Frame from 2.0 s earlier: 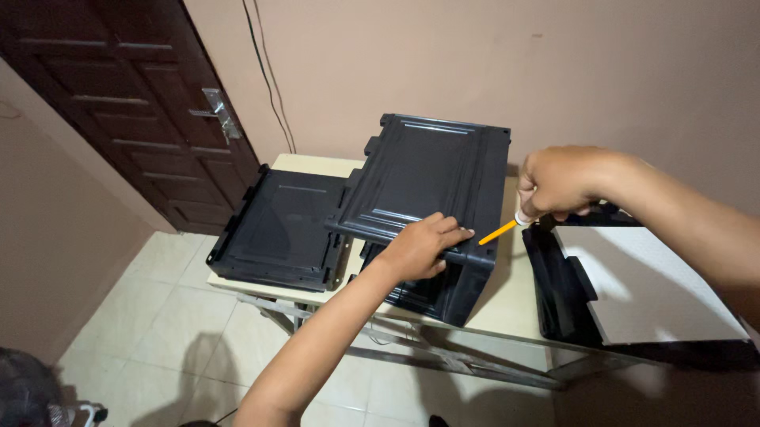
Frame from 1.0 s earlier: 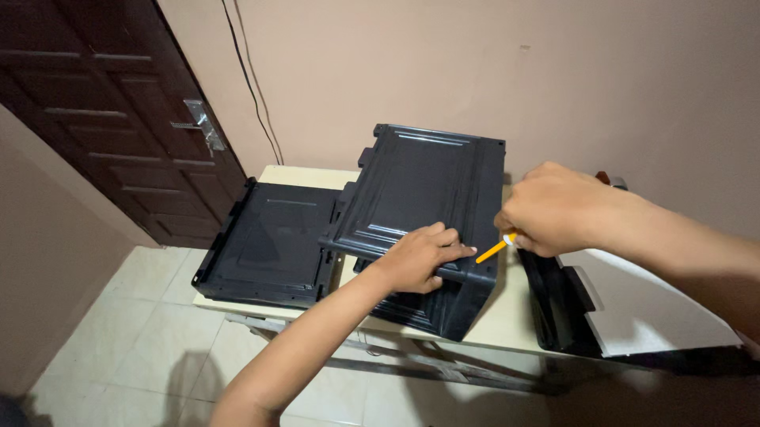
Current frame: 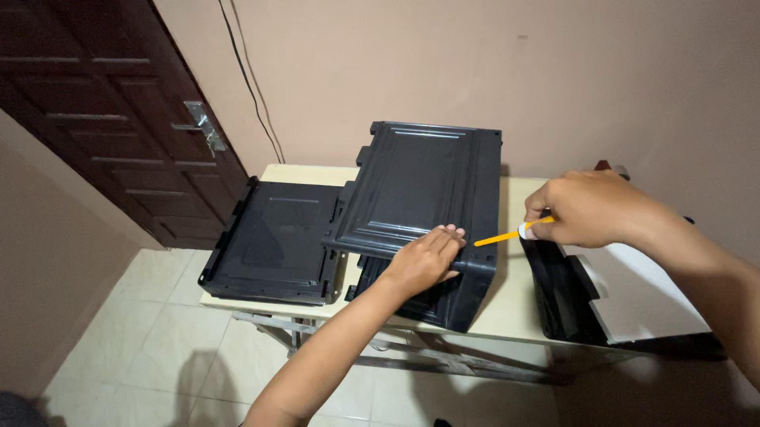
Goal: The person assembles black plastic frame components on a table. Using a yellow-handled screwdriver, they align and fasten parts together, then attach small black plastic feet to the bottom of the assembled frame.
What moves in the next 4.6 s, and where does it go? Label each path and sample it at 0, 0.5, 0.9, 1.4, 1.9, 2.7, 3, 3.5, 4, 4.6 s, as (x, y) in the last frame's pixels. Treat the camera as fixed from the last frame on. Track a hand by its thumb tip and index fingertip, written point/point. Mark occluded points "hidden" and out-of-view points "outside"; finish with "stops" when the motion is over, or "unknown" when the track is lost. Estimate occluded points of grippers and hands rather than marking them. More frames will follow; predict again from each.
yellow-handled screwdriver: (522, 232) (495, 226) (476, 231) (479, 220) (489, 210) (501, 222) (499, 222) (497, 219) (489, 225) (483, 229)
right hand: (529, 238)/(537, 231) (513, 218)/(522, 213) (492, 210)/(490, 202) (488, 212)/(493, 202) (505, 203)/(512, 194) (505, 219)/(521, 213) (506, 218)/(521, 214) (500, 217)/(517, 210) (510, 211)/(514, 211) (496, 223)/(495, 217)

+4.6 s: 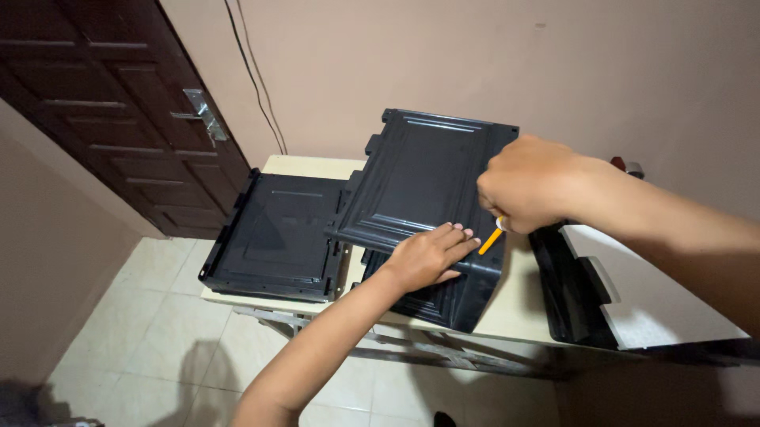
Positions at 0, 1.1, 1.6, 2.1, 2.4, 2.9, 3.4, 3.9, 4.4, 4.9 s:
yellow-handled screwdriver: (499, 229) (495, 234) (501, 229) (506, 219) (503, 213) (489, 205) (512, 204) (539, 222) (546, 176) (527, 140)
black plastic side panel: (420, 179) (419, 181) (427, 173) (426, 178) (425, 178) (423, 175) (424, 174) (426, 176) (432, 174) (437, 168)
left hand: (455, 275)/(476, 240) (450, 272)/(470, 237) (451, 255)/(472, 233) (447, 258)/(466, 230) (447, 260)/(463, 232) (447, 258)/(462, 229) (448, 259)/(462, 229) (451, 261)/(465, 231) (454, 268)/(475, 230) (461, 268)/(483, 230)
right hand: (513, 223)/(512, 216) (514, 226)/(510, 222) (516, 225)/(518, 218) (520, 221)/(523, 212) (520, 206)/(524, 199) (503, 199)/(510, 191) (519, 196)/(535, 199) (541, 223)/(553, 226) (561, 183)/(562, 174) (540, 132)/(551, 128)

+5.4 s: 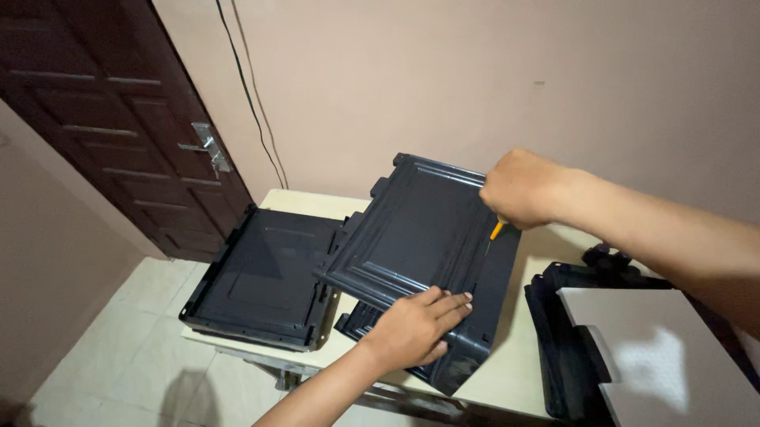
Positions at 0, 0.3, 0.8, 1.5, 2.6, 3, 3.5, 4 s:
yellow-handled screwdriver: (499, 227) (512, 217) (544, 170) (547, 174) (540, 173) (536, 173) (540, 168) (534, 170)
black plastic side panel: (416, 232) (414, 234) (412, 234) (418, 236) (424, 243) stops
left hand: (441, 348)/(466, 306) (436, 349)/(463, 308) (434, 347)/(460, 304) (497, 326)/(489, 278) (523, 286)/(513, 229) (525, 281)/(511, 228) (405, 201)/(369, 202) (402, 200)/(371, 204)
right hand: (518, 215)/(520, 210) (526, 216)/(531, 206) (555, 173)/(558, 165) (559, 174)/(555, 169) (550, 170)/(548, 164) (548, 169)/(546, 165) (551, 170)/(550, 164) (545, 170)/(543, 163)

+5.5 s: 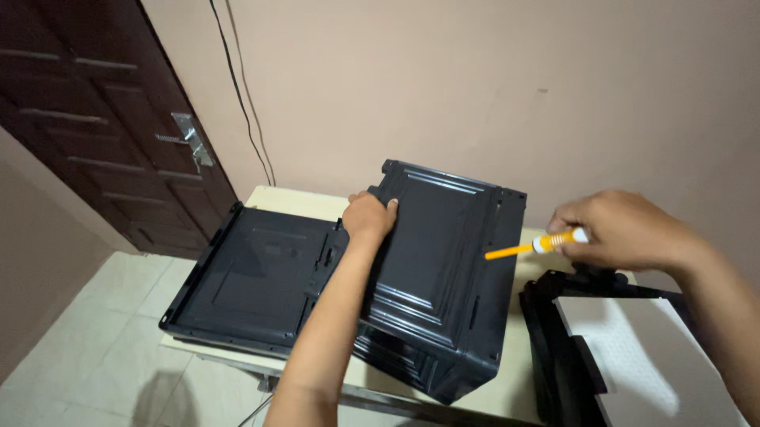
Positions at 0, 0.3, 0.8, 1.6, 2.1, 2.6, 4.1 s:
yellow-handled screwdriver: (539, 246) (545, 284) (507, 270) (546, 321) (569, 342) (577, 272) (542, 193)
black plastic side panel: (422, 248) (424, 244) (421, 241) (413, 241) (416, 241) (406, 243) (413, 248)
left hand: (397, 201)/(365, 200) (389, 219)/(363, 218) (345, 254)/(329, 244) (336, 264)/(334, 255) (338, 266)/(336, 258) (332, 267)/(332, 262) (342, 273)/(339, 265)
right hand: (560, 249)/(555, 237) (564, 297)/(554, 280) (497, 262)/(514, 234) (575, 317)/(588, 309) (614, 346)/(627, 348) (608, 277)/(622, 278) (556, 178)/(573, 174)

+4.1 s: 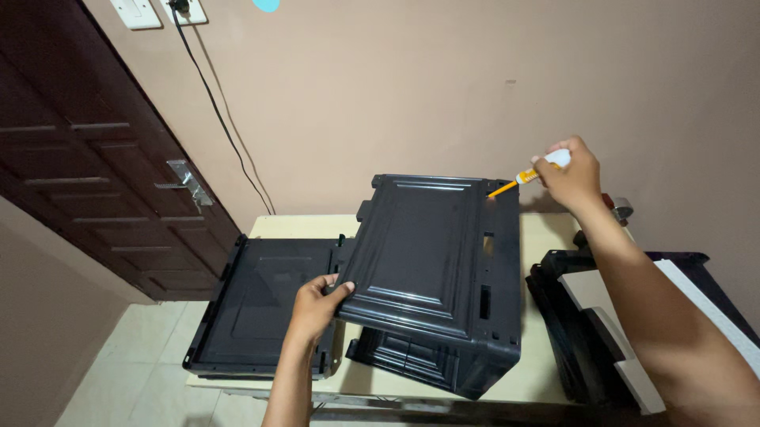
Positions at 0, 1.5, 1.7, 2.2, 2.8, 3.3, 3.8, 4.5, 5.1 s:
yellow-handled screwdriver: (526, 177) (577, 290) (580, 296) (602, 311) (585, 325) (527, 311) (529, 373) (603, 247) (536, 163)
black plastic side panel: (414, 249) (259, 296) (266, 298) (273, 299) (258, 305) stops
L-shaped black plastic frame assembly: (461, 364) (461, 364) (461, 364) (461, 364) (461, 364) (451, 325) (460, 320) (498, 357) (508, 338)
left hand: (350, 284)/(346, 277) (206, 346)/(207, 344) (213, 347)/(211, 345) (220, 346)/(213, 350) (243, 328)/(229, 320) (368, 353)/(352, 332) (349, 354)/(352, 346) (350, 393)/(347, 386) (340, 360)/(331, 340)
right hand: (536, 160)/(551, 154) (610, 293)/(593, 287) (613, 302)/(594, 295) (635, 328)/(609, 317) (570, 346)/(568, 326) (491, 335)/(535, 328) (488, 392)/(513, 393) (562, 278)/(566, 264) (511, 191)/(512, 178)

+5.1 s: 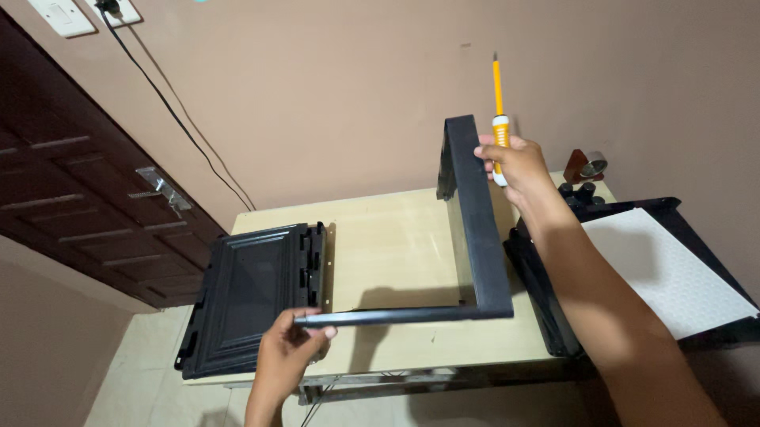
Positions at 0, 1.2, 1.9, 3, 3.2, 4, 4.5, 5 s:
yellow-handled screwdriver: (500, 122) (521, 225) (522, 225) (504, 304) (502, 306) (505, 313) (506, 313) (497, 311)
L-shaped black plastic frame assembly: (465, 285) (451, 262) (453, 251) (455, 260) (456, 266) (445, 274) stops
left hand: (331, 334)/(321, 318) (344, 276)/(330, 274) (348, 259)/(337, 259) (472, 238)/(461, 224) (476, 239)/(463, 226) (473, 241)/(448, 245) (476, 239)/(453, 240) (472, 236)/(450, 238)
right hand: (478, 153)/(480, 140) (498, 247)/(499, 231) (499, 247)/(505, 215) (505, 319)/(494, 302) (503, 319)/(491, 303) (503, 324)/(489, 317) (511, 314)/(484, 317) (494, 317)/(478, 314)

